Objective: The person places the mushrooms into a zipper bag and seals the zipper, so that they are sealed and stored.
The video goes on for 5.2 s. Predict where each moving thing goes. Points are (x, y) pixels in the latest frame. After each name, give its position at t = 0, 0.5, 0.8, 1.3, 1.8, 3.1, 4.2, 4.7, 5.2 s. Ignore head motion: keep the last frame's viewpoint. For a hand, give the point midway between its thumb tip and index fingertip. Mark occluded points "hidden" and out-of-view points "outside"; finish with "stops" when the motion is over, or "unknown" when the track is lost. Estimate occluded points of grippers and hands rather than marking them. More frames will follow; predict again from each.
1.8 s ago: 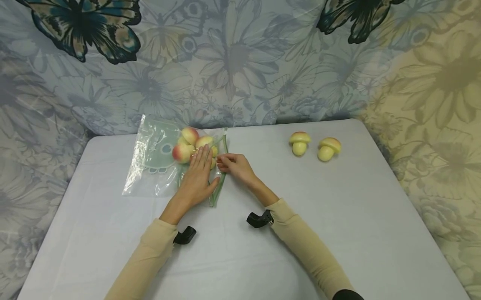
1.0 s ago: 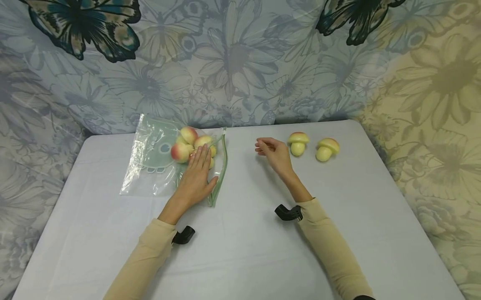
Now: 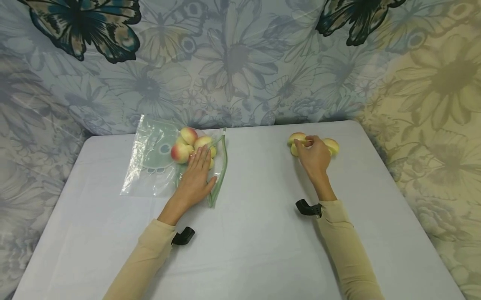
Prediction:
yellow mushroom with reddish cap: (298, 142) (298, 142) (298, 141) (287, 137) (274, 138) (237, 157) (222, 157) (222, 155) (218, 154)
right hand: (309, 138) (310, 143) (312, 141) (296, 140) (285, 141) (247, 158) (234, 158) stops

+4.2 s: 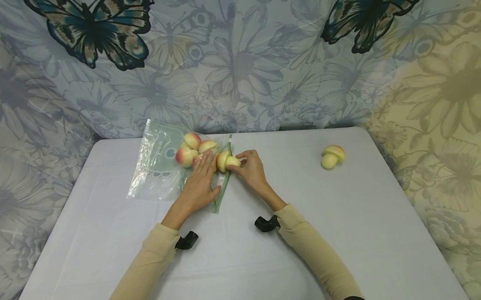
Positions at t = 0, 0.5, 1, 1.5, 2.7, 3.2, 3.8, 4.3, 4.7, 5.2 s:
yellow mushroom with reddish cap: (227, 162) (226, 160) (223, 158) (218, 154) stops
yellow mushroom with reddish cap: (332, 156) (332, 156) (332, 156) (332, 156) (332, 156) (332, 156) (332, 156) (332, 156) (331, 155) (321, 154)
right hand: (238, 163) (236, 161) (239, 161) (236, 159) (244, 160) (277, 152) (336, 163) (343, 165) (339, 163) (334, 157)

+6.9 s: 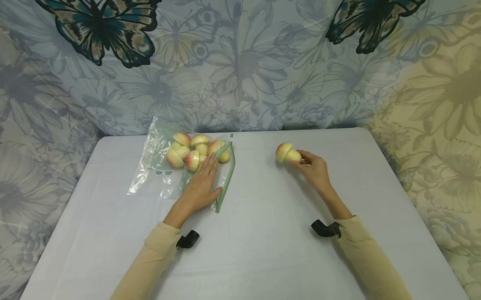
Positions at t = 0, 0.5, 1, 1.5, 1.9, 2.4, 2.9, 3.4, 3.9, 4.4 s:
yellow mushroom with reddish cap: (288, 153) (269, 152) (250, 159) (238, 161) (234, 158) (230, 156) (226, 155) stops
right hand: (300, 156) (282, 155) (262, 161) (249, 163) (246, 160) (241, 159) stops

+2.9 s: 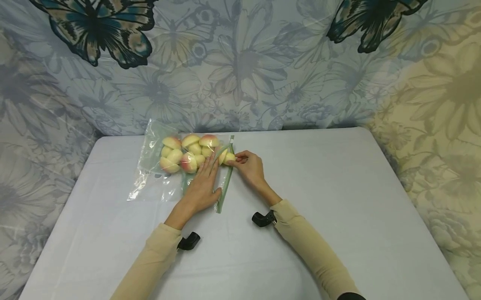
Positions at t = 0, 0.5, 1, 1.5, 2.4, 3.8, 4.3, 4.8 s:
yellow mushroom with reddish cap: (225, 157) (223, 156) (222, 155) (224, 154) (222, 155) (212, 152) (217, 151) (217, 151)
left hand: (224, 174) (225, 173) (225, 172) (224, 173) (224, 173) (224, 175) (226, 173) (237, 167)
right hand: (238, 159) (237, 160) (237, 161) (240, 160) (238, 159) (232, 156) (241, 155) (262, 154)

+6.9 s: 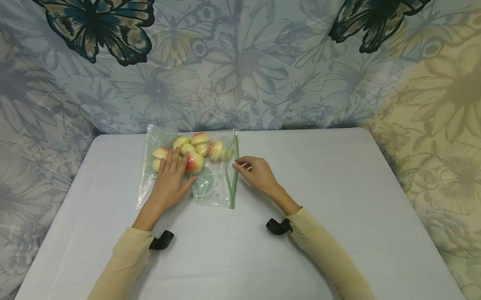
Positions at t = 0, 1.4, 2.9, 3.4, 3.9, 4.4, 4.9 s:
left hand: (198, 165) (198, 165) (198, 162) (218, 156) (228, 135) (242, 127) (244, 132)
right hand: (241, 164) (238, 165) (247, 170) (250, 163) (249, 141) (248, 134) (246, 135)

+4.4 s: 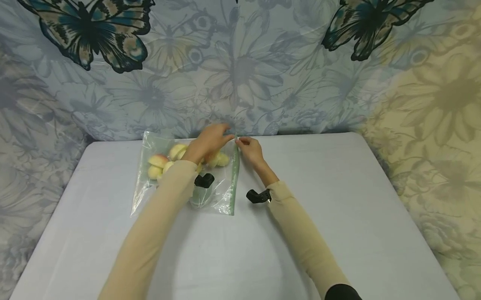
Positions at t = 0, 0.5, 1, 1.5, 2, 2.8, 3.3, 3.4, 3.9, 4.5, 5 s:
right hand: (244, 140) (241, 140) (241, 140) (241, 141) (241, 146) (240, 152) (241, 156) (242, 157) (243, 161) (247, 168) (251, 175)

